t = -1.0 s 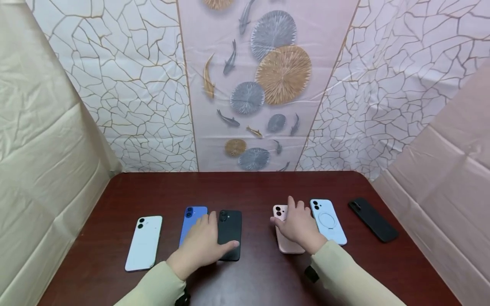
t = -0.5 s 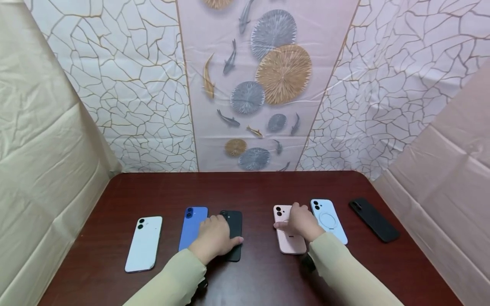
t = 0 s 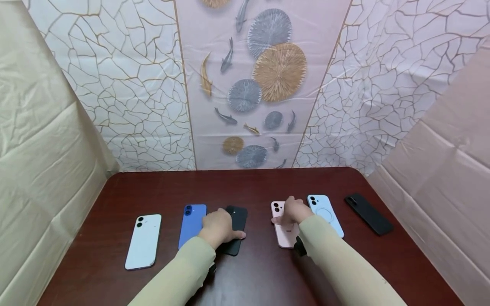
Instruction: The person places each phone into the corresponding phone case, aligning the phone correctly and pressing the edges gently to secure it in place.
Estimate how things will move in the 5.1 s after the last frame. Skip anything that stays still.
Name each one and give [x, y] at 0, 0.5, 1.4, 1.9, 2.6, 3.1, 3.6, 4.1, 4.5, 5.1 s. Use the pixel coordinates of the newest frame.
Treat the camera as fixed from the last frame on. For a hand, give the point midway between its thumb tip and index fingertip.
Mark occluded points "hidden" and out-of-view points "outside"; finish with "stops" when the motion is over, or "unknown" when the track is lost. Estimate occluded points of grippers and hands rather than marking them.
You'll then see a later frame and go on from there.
pink phone case: [286, 224] [286, 225] [286, 225] [286, 225] [288, 223] [288, 224] [287, 223] [288, 223] [283, 221] [271, 216]
left hand: [239, 226] [241, 232] [241, 231] [238, 226] [236, 229] [233, 233] [231, 232] [231, 231] [229, 230] [235, 223]
right hand: [288, 208] [287, 208] [286, 209] [286, 208] [292, 206] [295, 205] [294, 202] [296, 202] [292, 200] [282, 197]

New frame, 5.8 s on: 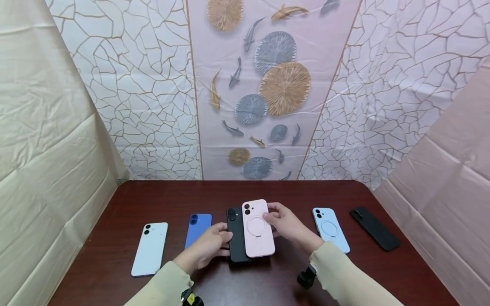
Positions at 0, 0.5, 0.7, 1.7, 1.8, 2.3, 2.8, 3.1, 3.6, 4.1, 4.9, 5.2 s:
pink phone case: [258, 228] [256, 231] [254, 231] [251, 232] [251, 232] [248, 235] [245, 234] [244, 234] [245, 238] [246, 241] [245, 244] [245, 247]
right hand: [269, 208] [267, 214] [264, 214] [263, 212] [263, 212] [261, 216] [257, 217] [256, 216] [259, 216] [260, 215] [256, 216] [254, 218]

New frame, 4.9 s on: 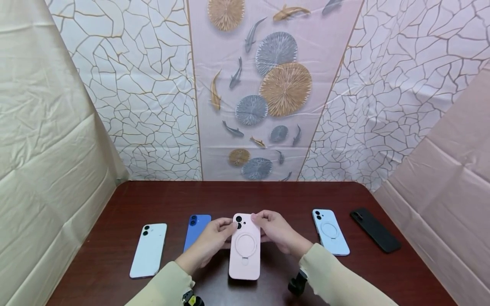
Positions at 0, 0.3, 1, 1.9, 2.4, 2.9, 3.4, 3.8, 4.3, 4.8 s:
pink phone case: [245, 246] [244, 249] [244, 251] [244, 251] [243, 251] [247, 249] [250, 241] [249, 243] [250, 241] [251, 232]
left hand: [243, 222] [242, 222] [241, 224] [240, 225] [241, 223] [243, 222] [248, 230] [247, 232] [250, 237] [253, 250]
right hand: [256, 218] [254, 220] [253, 221] [252, 222] [251, 222] [253, 220] [258, 212] [257, 214] [260, 211] [262, 204]

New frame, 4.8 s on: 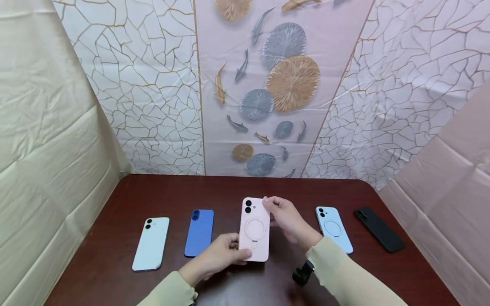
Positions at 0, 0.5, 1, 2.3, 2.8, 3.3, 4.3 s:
pink phone case: [254, 229] [254, 229] [254, 232] [249, 235] [243, 224] [241, 222] [243, 227]
left hand: [256, 247] [256, 250] [255, 254] [246, 232] [239, 224] stops
right hand: [266, 201] [266, 201] [264, 204] [258, 213] [255, 223] [254, 228] [257, 221]

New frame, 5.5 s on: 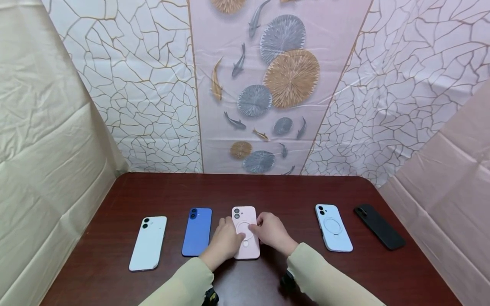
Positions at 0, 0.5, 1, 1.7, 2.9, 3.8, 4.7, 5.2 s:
pink phone case: [246, 232] [246, 233] [246, 234] [240, 233] [246, 244] stops
left hand: [242, 226] [241, 224] [240, 222] [240, 221] [235, 224] [202, 220] [202, 226] [202, 229]
right hand: [258, 226] [258, 226] [257, 226] [257, 226] [264, 223] [326, 215] [331, 216] [331, 215]

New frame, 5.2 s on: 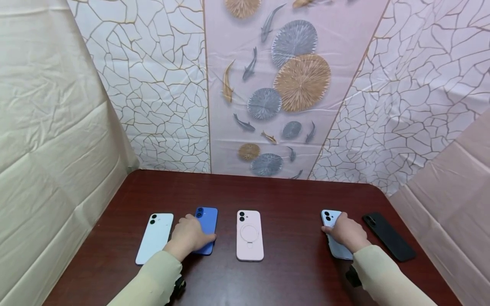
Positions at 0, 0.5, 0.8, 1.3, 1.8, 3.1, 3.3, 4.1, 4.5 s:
blue phone: [204, 230] [204, 230] [204, 230] [204, 230] [204, 229] [236, 231] stops
light blue phone case: [339, 235] [338, 232] [337, 231] [337, 229] [325, 226] [260, 227] [258, 229] [252, 232] [249, 232]
left hand: [207, 228] [209, 227] [208, 226] [205, 224] [203, 222] [233, 224] stops
right hand: [338, 221] [338, 221] [339, 220] [343, 213] [333, 210] [269, 211] [267, 214] [264, 215] [263, 216]

